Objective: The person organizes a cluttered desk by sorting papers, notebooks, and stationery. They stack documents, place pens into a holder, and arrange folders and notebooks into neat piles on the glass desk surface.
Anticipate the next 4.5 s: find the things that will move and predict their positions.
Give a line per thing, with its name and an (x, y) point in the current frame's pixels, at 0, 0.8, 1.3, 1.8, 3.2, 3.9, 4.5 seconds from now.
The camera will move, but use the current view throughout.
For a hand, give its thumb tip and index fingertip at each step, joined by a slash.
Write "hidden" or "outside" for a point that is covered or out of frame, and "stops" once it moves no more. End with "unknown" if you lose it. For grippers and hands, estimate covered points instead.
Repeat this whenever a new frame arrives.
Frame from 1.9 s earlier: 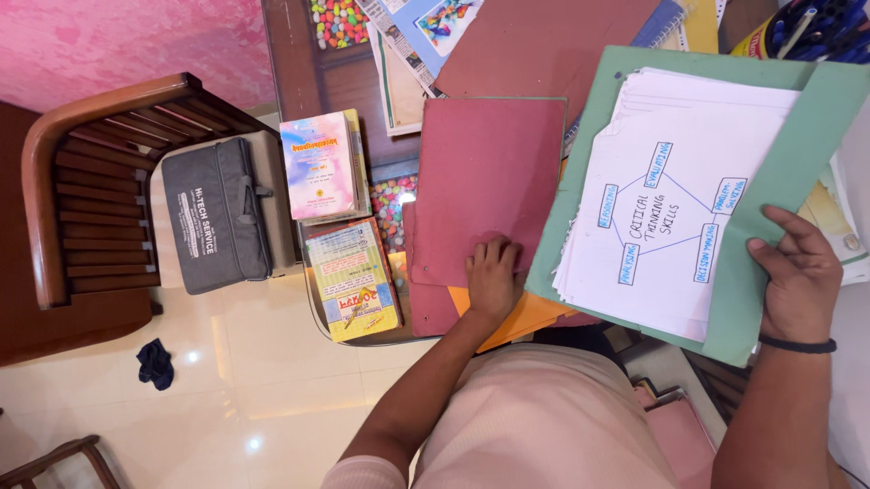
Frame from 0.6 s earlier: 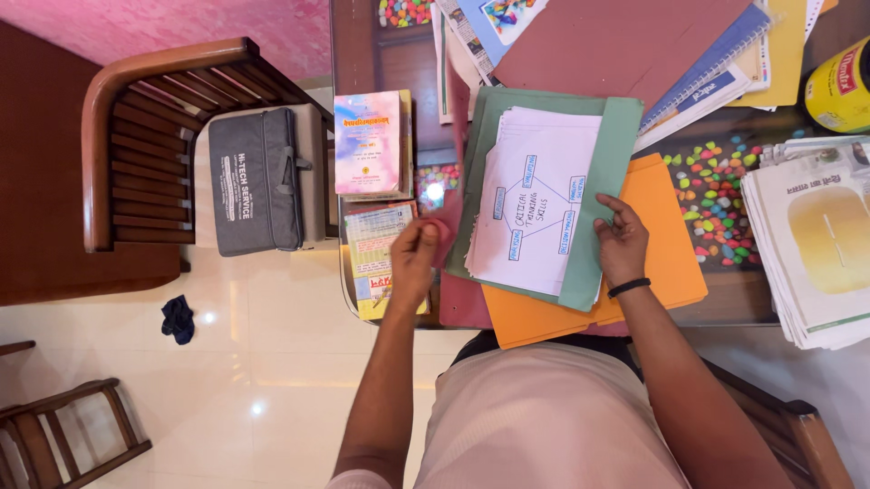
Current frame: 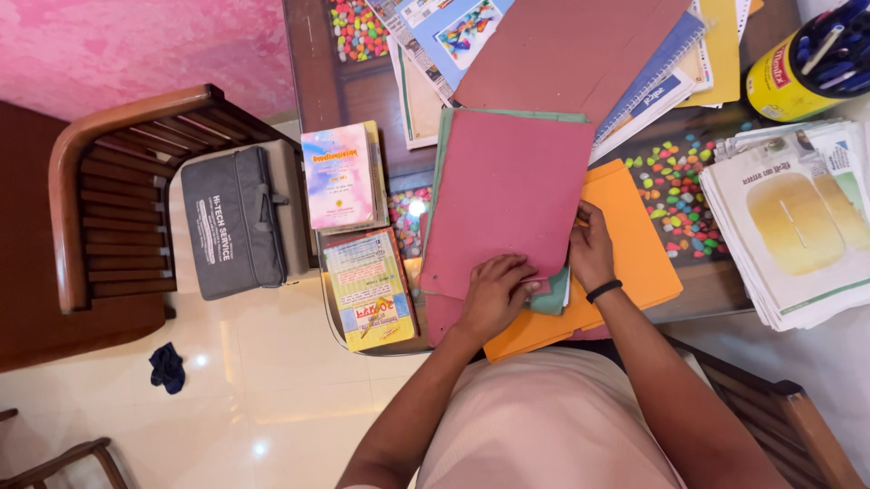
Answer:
green folder with papers: (523, 211) (509, 202) (510, 199) (533, 214) (751, 421) outside hidden
pink file cover: (506, 201) (508, 202) (507, 199) (531, 215) (753, 417) outside outside
left hand: (536, 288)/(532, 271) (442, 199)/(421, 187) (448, 205)/(432, 187) (480, 229)/(463, 211) (648, 386)/(660, 362) outside/(685, 478) (664, 479)/(670, 477)
right hand: (574, 223)/(574, 202) (558, 229)/(569, 199) (568, 230)/(574, 196) (593, 222)/(580, 199) (757, 482)/(780, 471) outside outside

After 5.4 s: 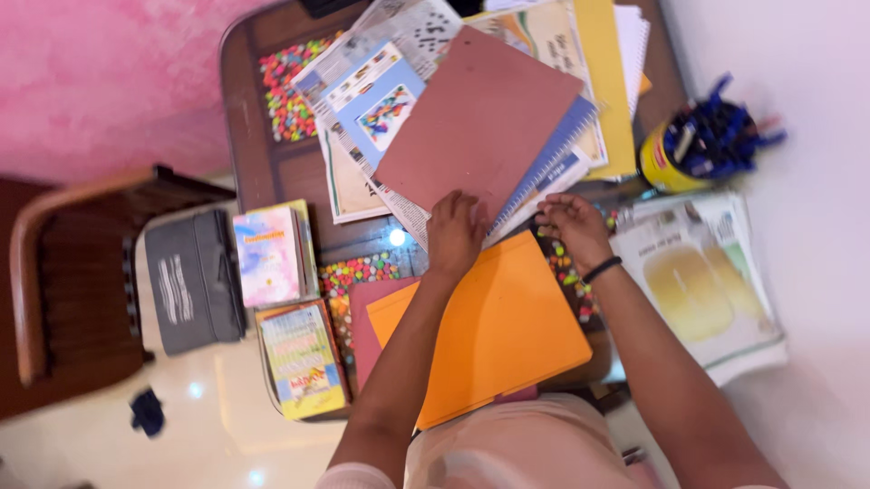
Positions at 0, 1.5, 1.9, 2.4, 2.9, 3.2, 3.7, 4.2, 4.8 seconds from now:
dark blue spiral notebook: (549, 156) (583, 207) (458, 324) (420, 329) (386, 335) (293, 320) (223, 289) (215, 291) (189, 292)
left hand: (482, 221)/(474, 201) (417, 269)/(453, 254) (372, 392)/(371, 347) (349, 396)/(304, 360) (296, 395)/(280, 370) (175, 395)/(164, 374) (135, 336)/(122, 327) (119, 325)/(106, 323) (194, 356)/(192, 342)
right hand: (551, 210)/(550, 200) (624, 255)/(616, 215) (480, 356)/(468, 313) (435, 356)/(431, 331) (382, 361)/(375, 337) (253, 359)/(255, 335) (208, 309)/(207, 293) (179, 317)/(177, 299) (181, 367)/(177, 359)

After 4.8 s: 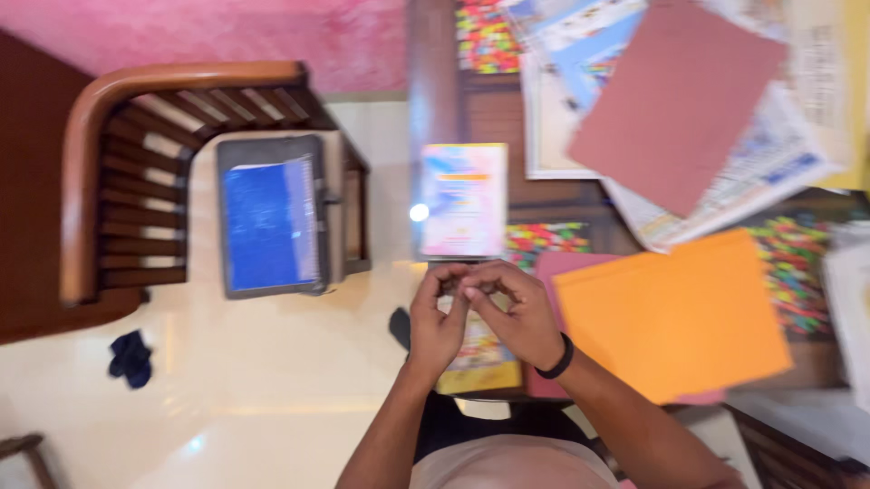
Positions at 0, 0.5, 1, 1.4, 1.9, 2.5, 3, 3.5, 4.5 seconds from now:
reddish-brown file cover: (677, 106) (677, 106) (684, 81) (682, 204) (702, 327) (681, 340) (648, 348) (643, 343) (632, 353)
orange folder: (673, 315) (673, 315) (673, 315) (673, 315) (673, 315) (663, 331) (654, 341) (669, 341) (591, 363)
pink card sheet: (557, 278) (557, 278) (557, 278) (557, 278) (557, 278) (580, 330) hidden hidden hidden
light blue notebook: (595, 57) (595, 57) (595, 57) (595, 57) (595, 57) (595, 57) (595, 57) (595, 57) (657, 115)
newspaper with crossword and maroon ad: (720, 163) (720, 163) (720, 163) (720, 163) (720, 163) (720, 163) (720, 163) (720, 163) (701, 146)
left hand: (470, 284)/(464, 267) (680, 279)/(670, 266) (658, 246)/(647, 234) (657, 257)/(640, 248) (666, 363)/(636, 335) (621, 370)/(593, 353) (575, 338)/(554, 322) (595, 350)/(567, 317) (720, 277)/(696, 254)
right hand: (472, 294)/(469, 283) (735, 249)/(735, 243) (708, 183)/(730, 185) (702, 327)/(697, 322) (813, 337)/(838, 316) (800, 328)/(808, 324) (768, 367)/(760, 359) (764, 367)/(778, 343) (850, 314)/(815, 303)

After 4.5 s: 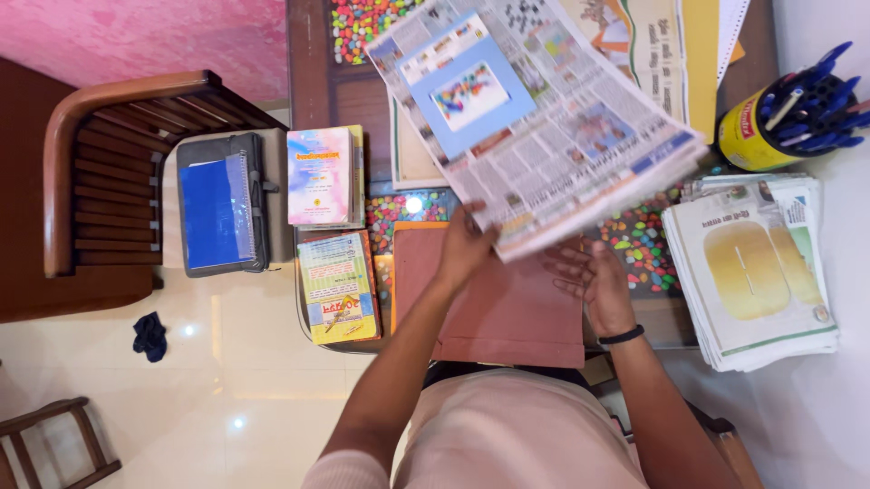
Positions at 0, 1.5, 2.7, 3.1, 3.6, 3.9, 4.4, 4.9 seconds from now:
light blue notebook: (465, 88) (457, 210) (212, 285) (218, 241) (214, 250) (206, 233) stops
newspaper with crossword and maroon ad: (544, 115) (534, 183) (534, 183) (534, 183) (534, 183) (534, 183) (534, 183) (506, 183)
left hand: (496, 226)/(482, 208) (424, 248)/(415, 220) (181, 341)/(176, 333) (175, 286)/(164, 278) (168, 289)/(156, 286) (166, 301)/(162, 291) (368, 319)/(367, 298) (427, 330)/(431, 308)
right hand: (597, 251)/(581, 245) (508, 252)/(514, 239) (239, 303)/(236, 293) (240, 252)/(239, 247) (212, 274)/(214, 266) (139, 317)/(144, 311) (508, 308)/(512, 300) (558, 293)/(578, 293)

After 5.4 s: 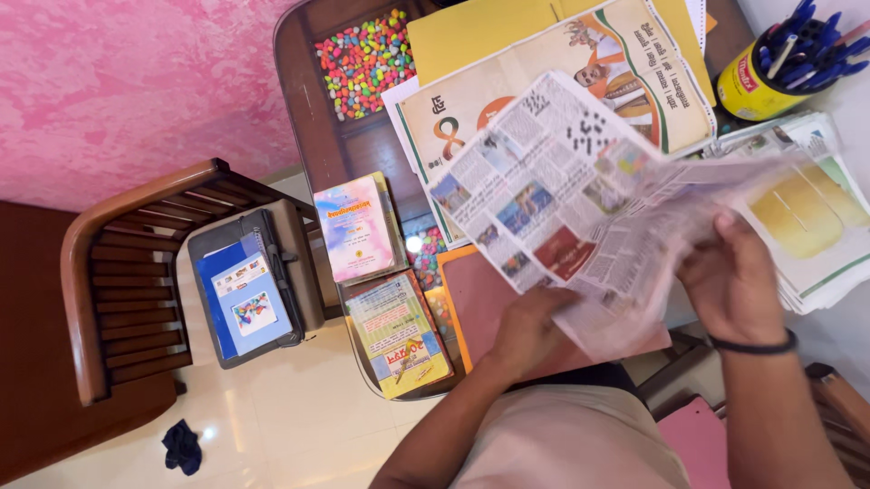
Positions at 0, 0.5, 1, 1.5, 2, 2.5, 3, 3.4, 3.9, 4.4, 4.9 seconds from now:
newspaper with crossword and maroon ad: (598, 211) (545, 221) (533, 231) (517, 241) (564, 255) (785, 208) (781, 201) (805, 199) (832, 199) stops
newspaper with cream and orange ad: (557, 109) (557, 109) (557, 109) (557, 109) (557, 109) (557, 109) (557, 109) (557, 109) (565, 119) (568, 114) (587, 113)
left hand: (565, 316)/(568, 290) (498, 262)/(472, 251) (502, 278)/(487, 262) (501, 281)/(492, 270) (565, 273)/(550, 262) (785, 229)/(760, 223) (768, 212)/(750, 195) (778, 206)/(758, 180) (598, 197)/(582, 175) (587, 205)/(572, 181) (592, 174)/(577, 158)
right hand: (720, 228)/(695, 202) (625, 227)/(642, 204) (626, 246)/(624, 225) (573, 243)/(580, 223) (645, 251)/(635, 232) (866, 194)/(864, 176) (860, 203)/outside outside (721, 133)/(739, 103) (709, 97)/(720, 93) (712, 90)/(719, 57)

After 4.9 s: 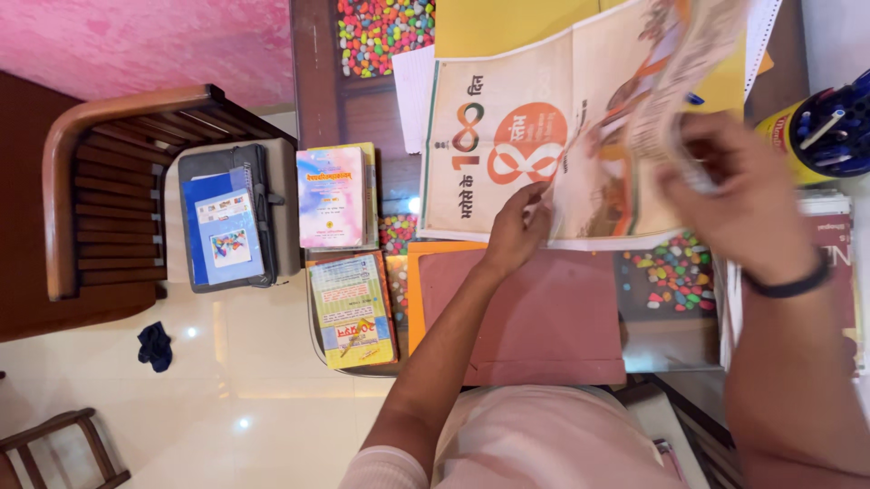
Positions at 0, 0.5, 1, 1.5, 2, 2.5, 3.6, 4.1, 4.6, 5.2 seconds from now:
newspaper with cream and orange ad: (571, 136) (464, 147) (461, 152) (481, 160) (495, 194) (536, 260) (569, 257) (617, 294) (710, 291) (767, 285)
left hand: (546, 208)/(540, 185) (372, 179)/(399, 177) (389, 174)/(373, 153) (402, 142)/(388, 119) (562, 89)/(554, 47) (571, 139)/(559, 125) (515, 302)/(496, 266) (565, 278)/(558, 257) (681, 260)/(665, 227) (759, 250)/(753, 218)
right hand: (656, 171)/(673, 136) (420, 218)/(427, 183) (527, 166)/(543, 156) (528, 176)/(533, 167) (558, 226)/(559, 213) (623, 287)/(622, 276) (672, 292)/(673, 260) (752, 273)/(745, 271) (802, 370)/(812, 354) (796, 339)/(854, 324)

